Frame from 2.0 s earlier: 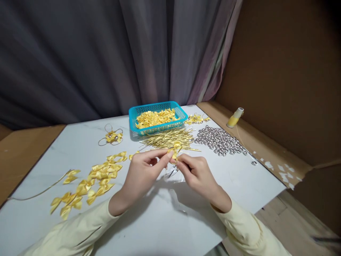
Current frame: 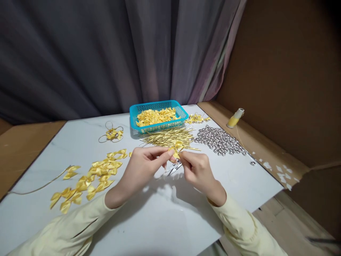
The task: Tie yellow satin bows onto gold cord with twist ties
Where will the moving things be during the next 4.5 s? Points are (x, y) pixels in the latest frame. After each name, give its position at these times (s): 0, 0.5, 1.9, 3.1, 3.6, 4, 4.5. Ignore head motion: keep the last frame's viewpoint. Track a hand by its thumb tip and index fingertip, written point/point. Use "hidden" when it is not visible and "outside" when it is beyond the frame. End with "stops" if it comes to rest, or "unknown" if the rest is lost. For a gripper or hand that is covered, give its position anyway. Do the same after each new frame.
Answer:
right hand: (186, 162)/(187, 171) (185, 162)/(186, 170) (181, 161)/(184, 171) (179, 161)/(182, 172) (185, 162)/(189, 172) (187, 164)/(187, 172) (185, 166)/(186, 174)

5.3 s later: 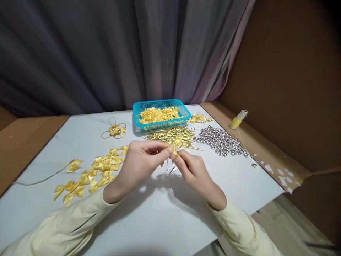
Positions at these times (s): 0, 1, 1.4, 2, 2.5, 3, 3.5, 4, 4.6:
yellow satin bow with gold cord loop and silver bead: (175, 147) (181, 153) (178, 147) (183, 147) (183, 148) (184, 154) (171, 146) (173, 149) (177, 159)
thin yellow thread: hidden hidden hidden hidden hidden hidden (183, 152) (187, 146) (187, 143)
left hand: (172, 150)/(175, 156) (176, 158)/(179, 164) (176, 151)/(177, 157) (179, 151)/(180, 156) (178, 151)/(180, 155) (178, 156)/(181, 160) (168, 144)/(171, 149) (172, 151)/(176, 157) (172, 161)/(171, 171)
right hand: (176, 158)/(176, 167) (179, 164)/(179, 173) (177, 161)/(178, 170) (181, 157)/(179, 167) (182, 159)/(179, 167) (183, 160)/(181, 170) (187, 171)/(183, 156) (204, 162)/(203, 153) (176, 152)/(187, 157)

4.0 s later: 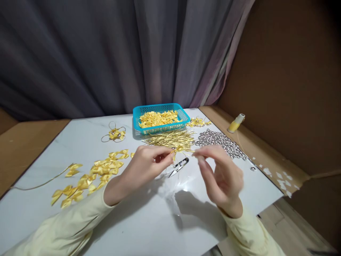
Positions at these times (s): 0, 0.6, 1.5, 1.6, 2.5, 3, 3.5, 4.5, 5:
yellow satin bow with gold cord loop and silver bead: (173, 154) (176, 163) (179, 164) (179, 165) (183, 179) (184, 181) (183, 186) (181, 163) (180, 163)
thin yellow thread: (186, 151) (186, 148) (186, 145) (189, 144) (198, 149) (194, 161) (196, 158) (209, 166) (187, 163)
left hand: (171, 156)/(175, 161) (171, 165)/(171, 175) (171, 167)/(173, 175) (172, 168)/(174, 176) (175, 181)/(178, 188) (178, 183)/(180, 189) (178, 187)/(178, 194) (178, 164)/(177, 172) (176, 163)/(172, 174)
right hand: (202, 167)/(201, 158) (175, 157)/(187, 161) (188, 138)/(197, 148) (195, 131)/(202, 142) (213, 115)/(217, 125) (197, 122)/(201, 132) (199, 128)/(197, 137) (224, 137)/(206, 135) (193, 166)/(189, 156)

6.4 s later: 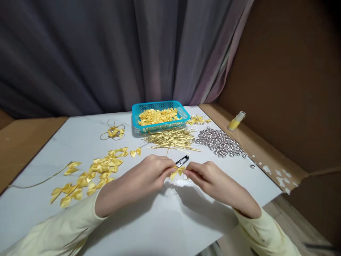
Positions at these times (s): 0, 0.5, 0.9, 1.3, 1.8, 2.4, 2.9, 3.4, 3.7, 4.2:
yellow satin bow with gold cord loop and silver bead: (178, 171) (179, 176) (182, 175) (182, 174) (182, 178) (180, 172) (181, 166) (184, 166) (186, 164) (187, 162)
thin yellow thread: hidden hidden hidden hidden hidden (221, 165) (176, 180) hidden hidden hidden
left hand: (175, 169)/(171, 180) (177, 173)/(177, 182) (182, 173)/(182, 181) (180, 173)/(176, 183) (181, 174)/(182, 182) (177, 171)/(179, 179) (179, 166)/(179, 174) (181, 165)/(183, 174) stops
right hand: (187, 172)/(189, 181) (188, 171)/(188, 182) (190, 171)/(193, 185) (191, 174)/(188, 185) (191, 171)/(193, 186) (243, 155)/(233, 154) (184, 192)/(174, 188) (183, 179)/(179, 184) (185, 174)/(180, 181) (186, 173)/(180, 178)

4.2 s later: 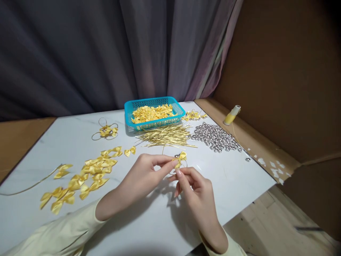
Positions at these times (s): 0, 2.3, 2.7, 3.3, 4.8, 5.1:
yellow satin bow with gold cord loop and silver bead: (180, 161) (177, 157) (176, 156) (174, 157) (178, 160) (178, 163)
thin yellow thread: hidden hidden hidden (183, 164) (187, 156) (188, 158)
left hand: (176, 162)/(178, 174) (175, 160)/(176, 164) (174, 159)/(176, 163) (170, 160)/(174, 161) (174, 164)/(180, 165) (174, 167)/(179, 171)

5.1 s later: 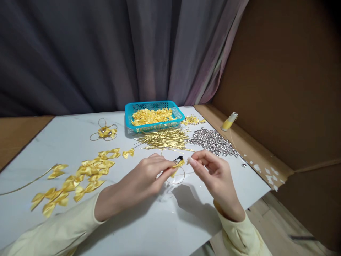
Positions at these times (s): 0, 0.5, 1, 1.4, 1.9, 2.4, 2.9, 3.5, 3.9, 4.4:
yellow satin bow with gold cord loop and silver bead: (178, 166) (180, 170) (179, 164) (176, 156) (176, 159) (175, 157) (176, 167) (179, 170) stops
thin yellow thread: (188, 161) (183, 155) (186, 155) (185, 156) (187, 152) (182, 168) (179, 164) (188, 158) (187, 162) (184, 164)
left hand: (174, 170)/(179, 174) (176, 175)/(179, 179) (175, 169)/(180, 168) (172, 160)/(175, 160) (173, 162)/(175, 163) (172, 159)/(173, 162) (173, 172)/(176, 177) (175, 173)/(179, 176) stops
right hand: (191, 161)/(192, 166) (185, 155)/(186, 160) (187, 157)/(188, 162) (190, 161)/(189, 163) (192, 157)/(192, 158) (188, 175)/(186, 177) (183, 168)/(183, 172) (191, 157)/(192, 163) (190, 163)/(191, 168) (187, 166)/(187, 171)

